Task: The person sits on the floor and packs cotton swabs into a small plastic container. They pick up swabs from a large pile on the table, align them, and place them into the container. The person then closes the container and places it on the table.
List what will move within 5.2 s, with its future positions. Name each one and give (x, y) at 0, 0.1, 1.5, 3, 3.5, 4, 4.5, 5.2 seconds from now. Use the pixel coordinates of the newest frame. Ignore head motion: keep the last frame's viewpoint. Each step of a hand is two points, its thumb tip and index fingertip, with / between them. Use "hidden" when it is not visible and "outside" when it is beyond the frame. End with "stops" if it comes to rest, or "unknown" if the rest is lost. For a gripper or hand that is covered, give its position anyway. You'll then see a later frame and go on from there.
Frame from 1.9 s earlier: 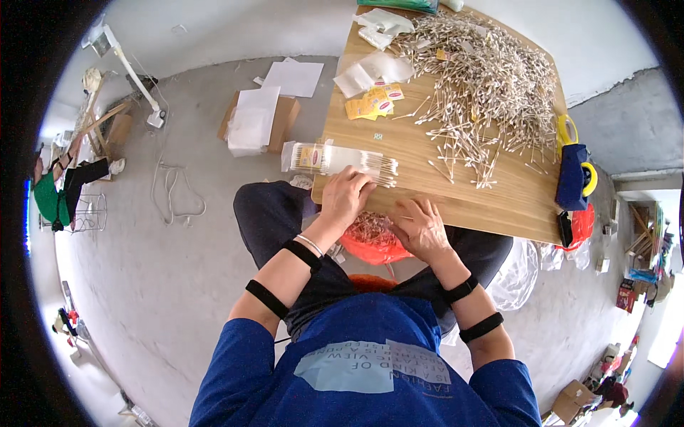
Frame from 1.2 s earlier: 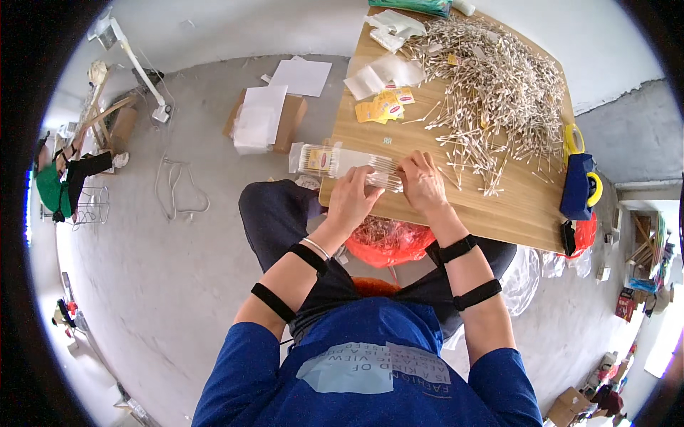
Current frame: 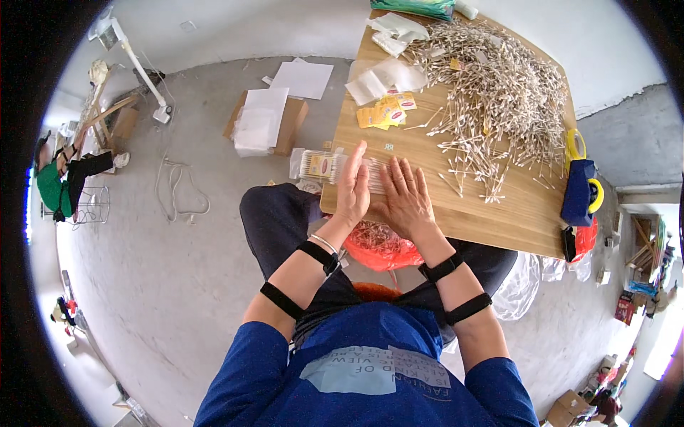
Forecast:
left hand: (364, 164)/(361, 144) (361, 162)/(360, 143) (352, 163)/(364, 145) (349, 160)/(362, 144) (356, 162)/(367, 144) (352, 160)/(361, 143) (363, 162)/(372, 147) (361, 158)/(370, 147)
right hand: (374, 203)/(386, 166) (374, 201)/(385, 164) (368, 198)/(383, 166) (367, 203)/(376, 166) (403, 164)/(413, 146) (383, 169)/(388, 151) (401, 166)/(396, 148) (365, 207)/(392, 165)

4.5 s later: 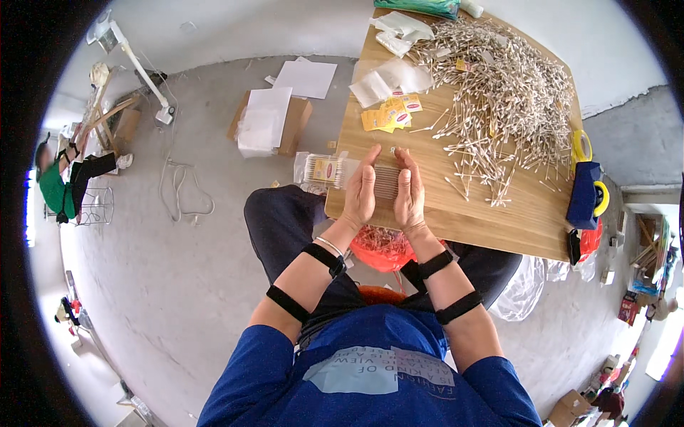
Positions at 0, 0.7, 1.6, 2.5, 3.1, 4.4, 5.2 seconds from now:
left hand: (368, 166)/(377, 150) (366, 162)/(375, 150) (388, 214)/(383, 188) (395, 210)/(382, 181) (399, 206)/(383, 175) (382, 191)/(383, 167) (357, 171)/(360, 149)
right hand: (406, 170)/(401, 151) (370, 210)/(397, 168) (384, 207)/(396, 166) (386, 202)/(397, 166) (384, 201)/(396, 166) (375, 211)/(394, 170) unknown

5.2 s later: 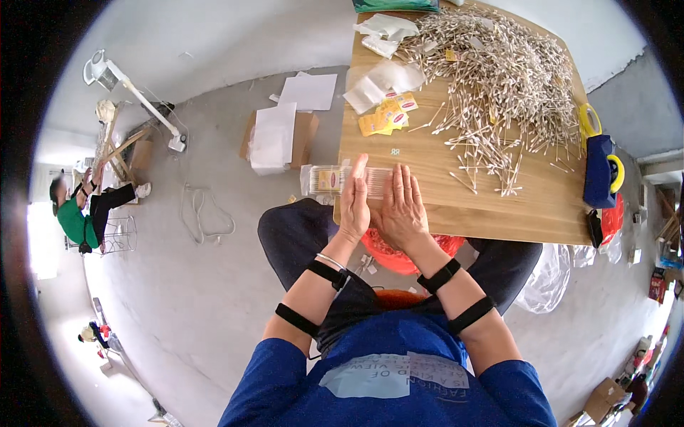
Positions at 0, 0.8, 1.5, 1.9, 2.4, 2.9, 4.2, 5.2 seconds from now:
bunch of aligned cotton swabs: (381, 184) (379, 184) (375, 184) (372, 184) (371, 183) (358, 183) (350, 181) hidden
left hand: (361, 177)/(363, 155) (360, 172)/(368, 153) (347, 172)/(362, 153) (349, 172)/(365, 157) (354, 177)/(362, 157) (318, 169)/(320, 155) (310, 164)/(324, 152) (326, 169)/(327, 171)

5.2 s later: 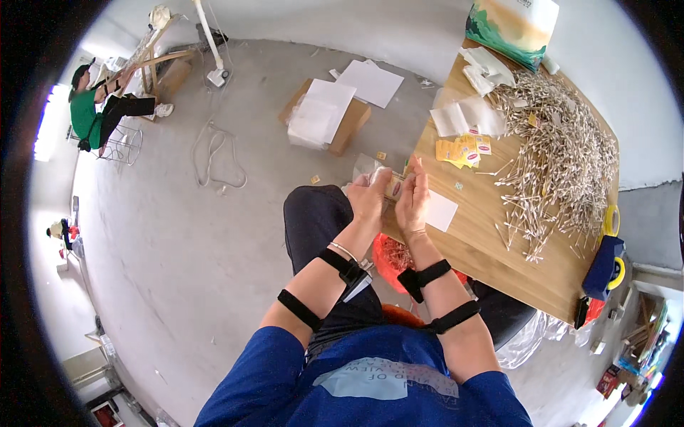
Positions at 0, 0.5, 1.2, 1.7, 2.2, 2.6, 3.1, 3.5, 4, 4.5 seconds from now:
left hand: (384, 171)/(382, 172) (402, 174)/(400, 174) (385, 187)/(387, 194) (391, 174)/(391, 176) (396, 180)/(395, 180) (387, 183)/(390, 188) (385, 182)/(387, 187) (395, 182)/(394, 183) (400, 179)/(397, 172) (383, 162)/(394, 169)
right hand: (409, 180)/(414, 159) (402, 176)/(403, 161) (402, 173)/(407, 160) (406, 175)/(408, 161) (407, 177)/(408, 160) (407, 173)/(408, 160) (405, 174)/(408, 161) (407, 177)/(409, 161) (411, 180)/(414, 160) (418, 194)/(429, 181)

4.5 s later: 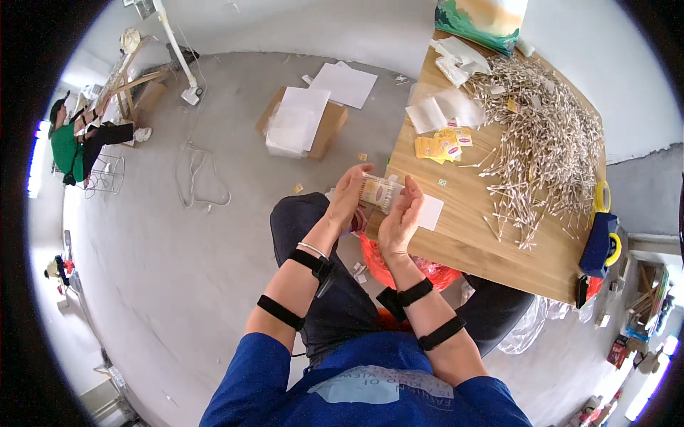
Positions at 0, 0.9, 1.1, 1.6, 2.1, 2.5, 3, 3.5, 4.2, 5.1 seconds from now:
clear plastic swab bag with yellow label: (378, 191) (378, 191) (376, 191) (375, 189) (374, 190) (374, 189) (372, 190) (372, 191) (367, 187) (386, 206)
left hand: (360, 166)/(373, 172) (365, 167)/(373, 180) (363, 165)/(369, 177) (363, 164)/(365, 176) (360, 165)/(361, 177) (361, 162)/(361, 175) (361, 163)/(360, 173) (362, 165)/(360, 175) (355, 160)/(353, 172) (367, 180)/(371, 194)
right hand: (400, 195)/(410, 180) (381, 211)/(403, 187) (376, 211)/(402, 185) (377, 192)/(412, 177) (373, 223)/(411, 194) (366, 222)/(401, 192) (363, 207)/(399, 185) (367, 204)/(407, 182) (365, 194)/(404, 175) (423, 183)/(381, 177)

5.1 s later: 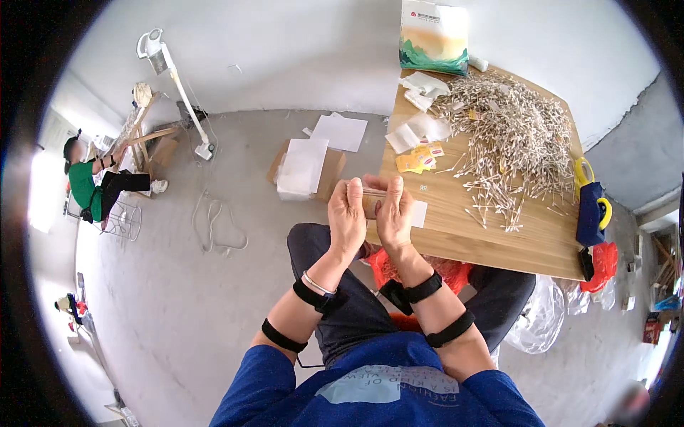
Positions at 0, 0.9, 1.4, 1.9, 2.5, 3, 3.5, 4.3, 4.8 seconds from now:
clear plastic swab bag with yellow label: (373, 201) (432, 198) (440, 237) (450, 238) (433, 228) (429, 224) (428, 225) (431, 227) (435, 219)
left hand: (355, 180)/(361, 194) (410, 178)/(423, 184) (452, 248)/(460, 233) (465, 245)/(467, 234) (448, 236)/(454, 227) (448, 234)/(447, 234) (448, 238)/(447, 238) (445, 240)/(443, 234) (447, 238)/(444, 231)
right hand: (396, 176)/(368, 182) (463, 161)/(450, 173) (428, 203)/(428, 195) (464, 208)/(421, 197) (457, 220)/(457, 209) (443, 218)/(448, 209) (443, 219)/(451, 216) (446, 218)/(451, 211) (452, 204)/(452, 201)

